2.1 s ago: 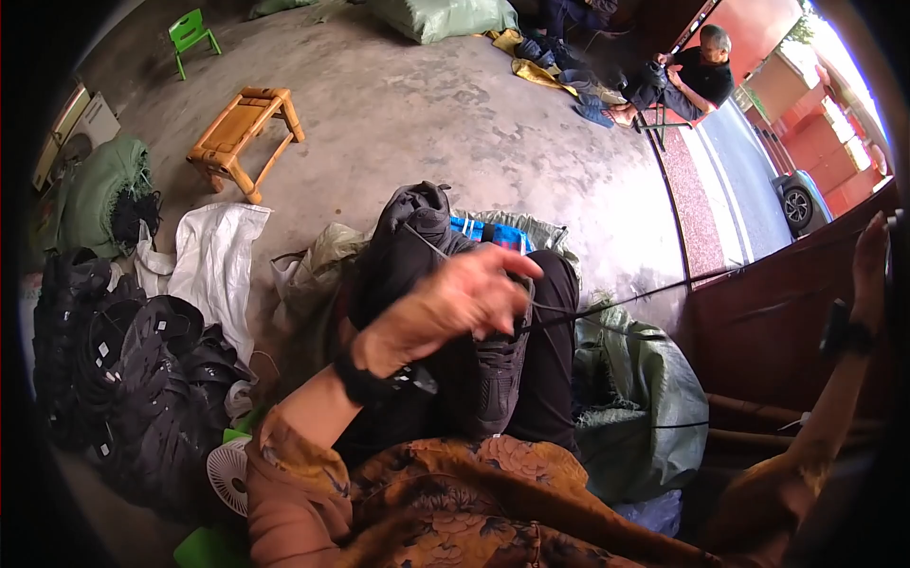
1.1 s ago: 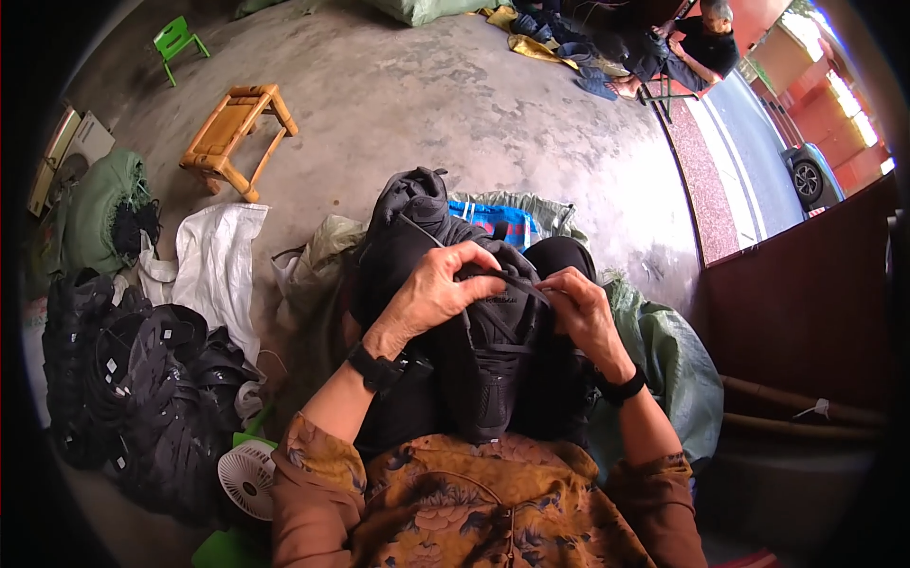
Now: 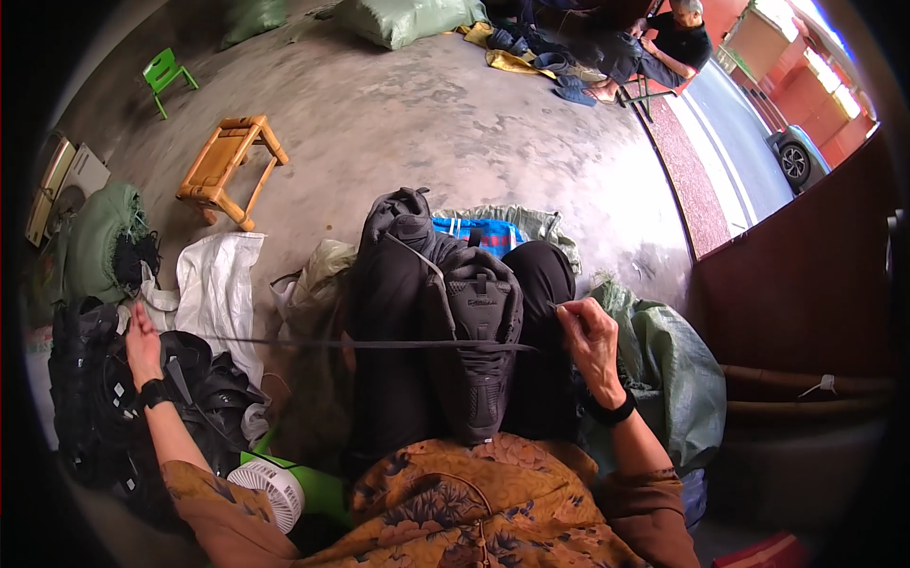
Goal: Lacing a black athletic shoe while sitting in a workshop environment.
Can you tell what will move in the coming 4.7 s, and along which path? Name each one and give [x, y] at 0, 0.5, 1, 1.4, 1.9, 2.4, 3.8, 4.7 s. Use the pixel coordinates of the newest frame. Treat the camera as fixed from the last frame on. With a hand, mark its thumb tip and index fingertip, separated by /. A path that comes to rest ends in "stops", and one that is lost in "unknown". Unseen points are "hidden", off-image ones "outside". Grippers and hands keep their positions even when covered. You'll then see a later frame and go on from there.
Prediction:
black shoelace: [412, 345] [477, 346] [475, 350] [482, 349] [492, 345] [491, 340] [669, 309] [523, 343]
left hand: [132, 310]/[137, 300] [377, 317]/[379, 317] [426, 352]/[421, 345] [444, 342]/[437, 342] [450, 350]/[450, 345] [452, 340]/[463, 336] [489, 361]/[509, 320] [490, 348]/[483, 343]
right hand: [565, 308]/[563, 308] [531, 345]/[536, 344] [515, 340]/[527, 341] [521, 344]/[532, 343] [524, 335]/[525, 316] [515, 346]/[527, 333] [810, 228]/[807, 226] [552, 343]/[549, 352]

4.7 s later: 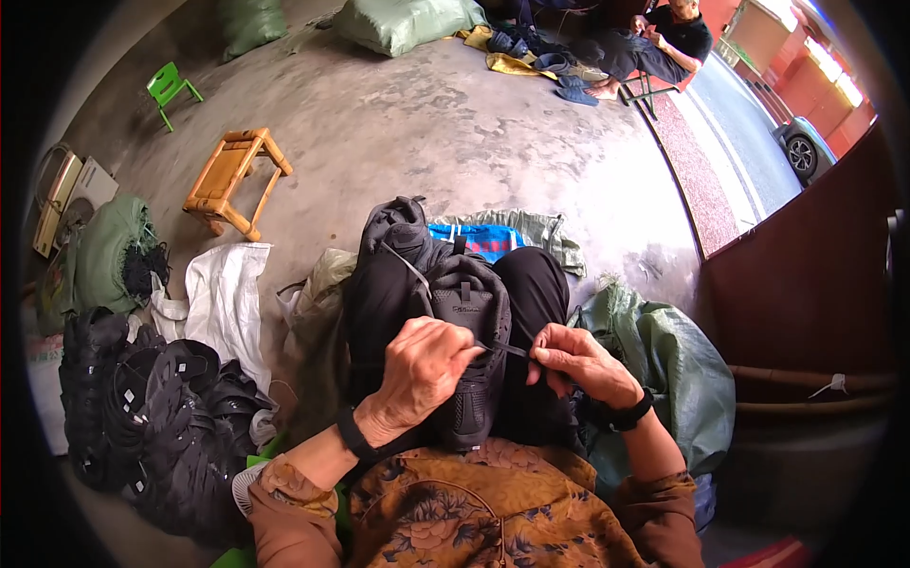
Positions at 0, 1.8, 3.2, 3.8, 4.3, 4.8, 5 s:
black shoelace: [509, 349] [475, 333] [515, 333] [499, 336] [497, 341] [487, 341] [484, 341]
left hand: [475, 355]/[467, 351] [464, 335]/[457, 315] [428, 271]/[430, 261] [465, 309]/[464, 288] [472, 303]/[464, 293] stops
right hand: [540, 348]/[538, 358] [469, 328]/[458, 332] [559, 335]/[559, 334] [501, 341]/[507, 337] [501, 346]/[503, 348] [486, 346]/[491, 348] [482, 342]/[482, 351]

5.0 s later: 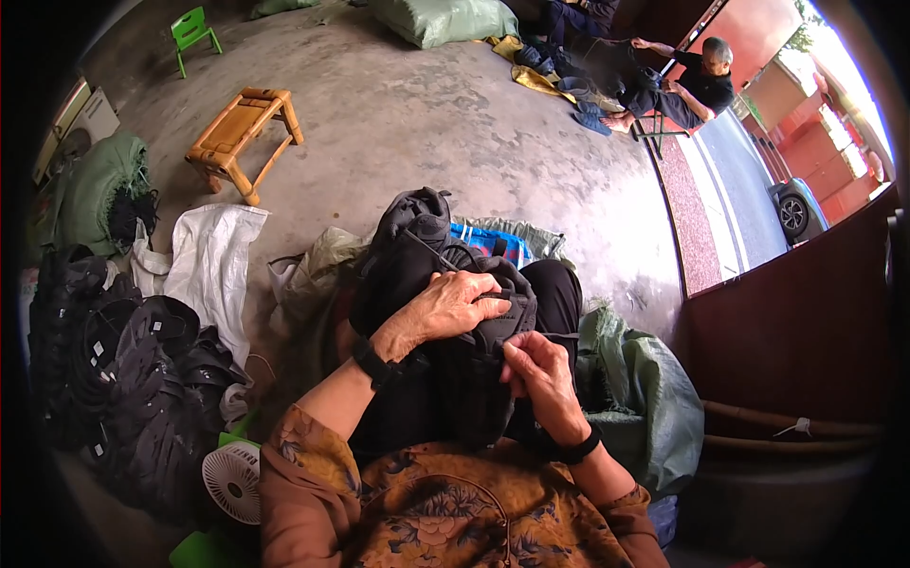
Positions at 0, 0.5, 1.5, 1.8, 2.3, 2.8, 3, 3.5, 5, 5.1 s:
black shoelace: [509, 344] [488, 338] [443, 302] [380, 303] [336, 314] [487, 336] [489, 343] [494, 345] [487, 339] [490, 339]
left hand: [503, 305]/[493, 291] [504, 306]/[493, 293] [396, 252]/[411, 266] [242, 213]/[251, 206] [148, 253]/[154, 255] [482, 329]/[487, 315] [481, 332]/[485, 330] [488, 344]/[494, 340] [426, 319]/[423, 315] [430, 322]/[425, 316]
right hand: [508, 344]/[504, 353] [483, 347]/[507, 349] [546, 317]/[532, 297] [540, 310]/[525, 295] [515, 303]/[516, 292] [517, 299]/[518, 303] [516, 298]/[517, 302] [516, 301]/[517, 302] [557, 384]/[531, 383] [555, 359]/[527, 358]

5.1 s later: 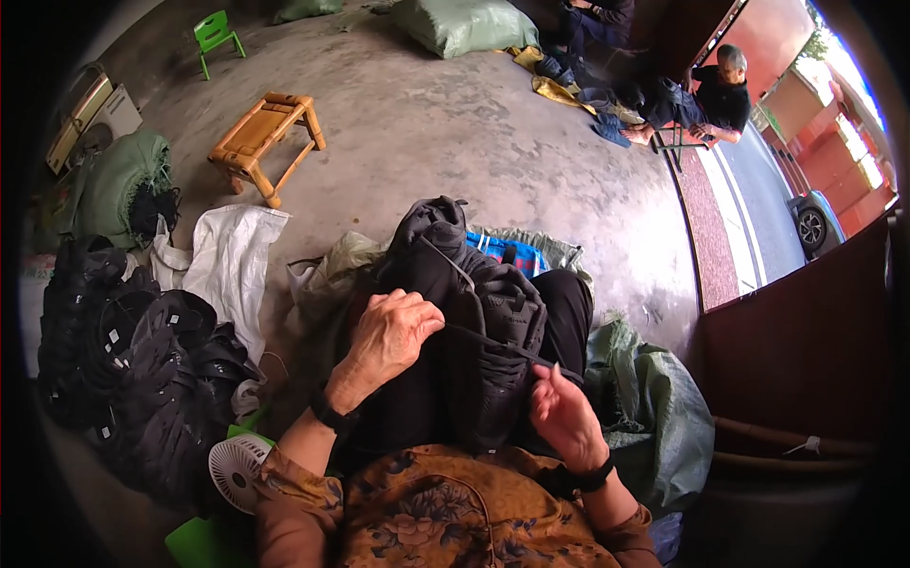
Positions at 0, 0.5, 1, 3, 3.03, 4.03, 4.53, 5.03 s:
black shoelace: [498, 345] [519, 346] [533, 351] [515, 358] [519, 358] [502, 351] [493, 350] [506, 354]
left hand: [439, 326]/[434, 320] [443, 334]/[443, 327] [473, 358]/[491, 325] [287, 280]/[294, 280] [285, 276]/[293, 273] [460, 343]/[455, 328] [458, 344]/[454, 342] [476, 341]/[466, 344]
right hand: [561, 368]/[534, 366] [646, 331]/[638, 318] [648, 346]/[642, 339] [749, 344]/[743, 331] [751, 352]/[747, 341] [538, 356]/[545, 354] stops

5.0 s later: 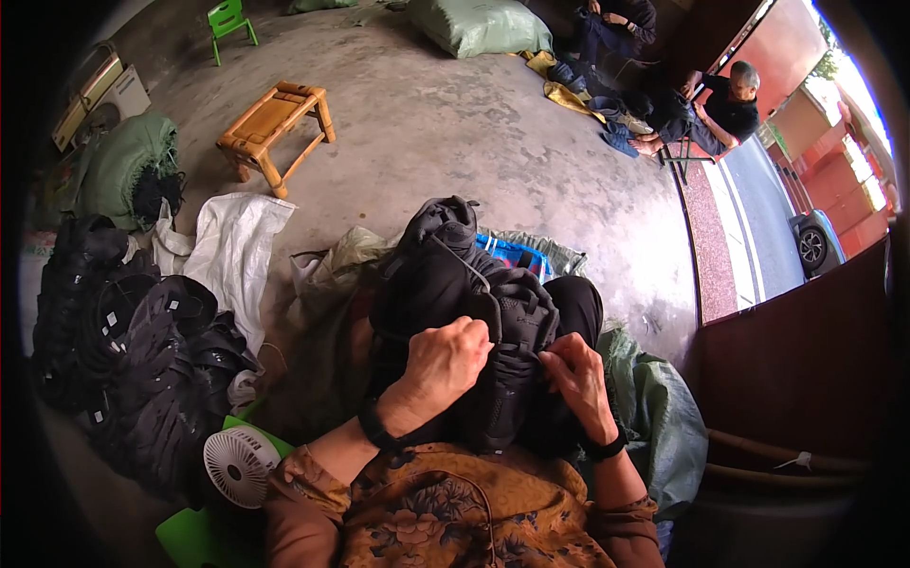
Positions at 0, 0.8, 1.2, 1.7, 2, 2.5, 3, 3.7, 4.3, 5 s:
black athletic shoe: [509, 358] [505, 361] [518, 357] [498, 354] [494, 346] [498, 351] [496, 349] [501, 347] [490, 345] [505, 351]
black shoelace: [515, 358] [513, 349] [538, 317] [538, 318] [665, 273] [644, 339] [584, 365] [599, 326] [479, 328] [619, 287]
left hand: [487, 343]/[478, 346] [481, 344]/[487, 335] [520, 357]/[528, 342] [538, 355]/[548, 347] [537, 359]/[556, 347] [541, 352]/[559, 316] [532, 366]/[549, 330] [524, 353]/[542, 318] [466, 337]/[479, 326] [477, 336]/[490, 325]
right hand: [543, 355]/[550, 355] [533, 362]/[541, 352] [558, 316]/[548, 312] [553, 311]/[550, 307] [781, 235]/[765, 210] [762, 301]/[760, 301] [648, 325]/[637, 328] [617, 324]/[617, 324] [495, 339]/[490, 331] [759, 251]/[745, 248]

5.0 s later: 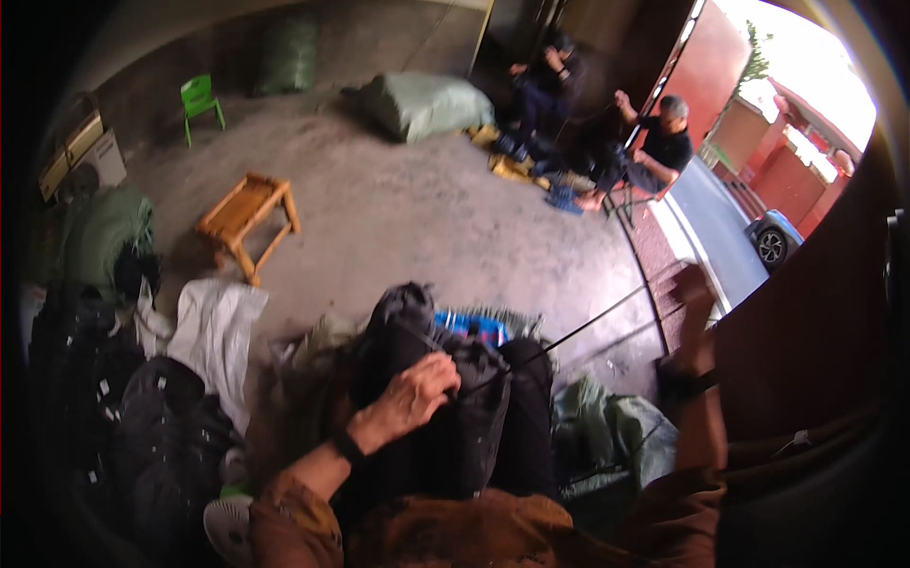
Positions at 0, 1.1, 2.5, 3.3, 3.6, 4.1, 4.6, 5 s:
black shoelace: [562, 339] [435, 382] [481, 407] stops
left hand: [441, 399]/[451, 387] [331, 308]/[340, 303] [221, 304]/[227, 297] [434, 408]/[431, 402] [427, 396]/[424, 389] [443, 393]/[438, 392] [444, 399]/[446, 400] [443, 401]/[446, 396]
right hand: [684, 275]/[671, 277] [607, 374]/[602, 374] [673, 386]/[670, 382] [508, 403]/[511, 404] [498, 401]/[510, 400] [504, 395]/[510, 402] [499, 396]/[507, 399] [511, 406]/[513, 386]

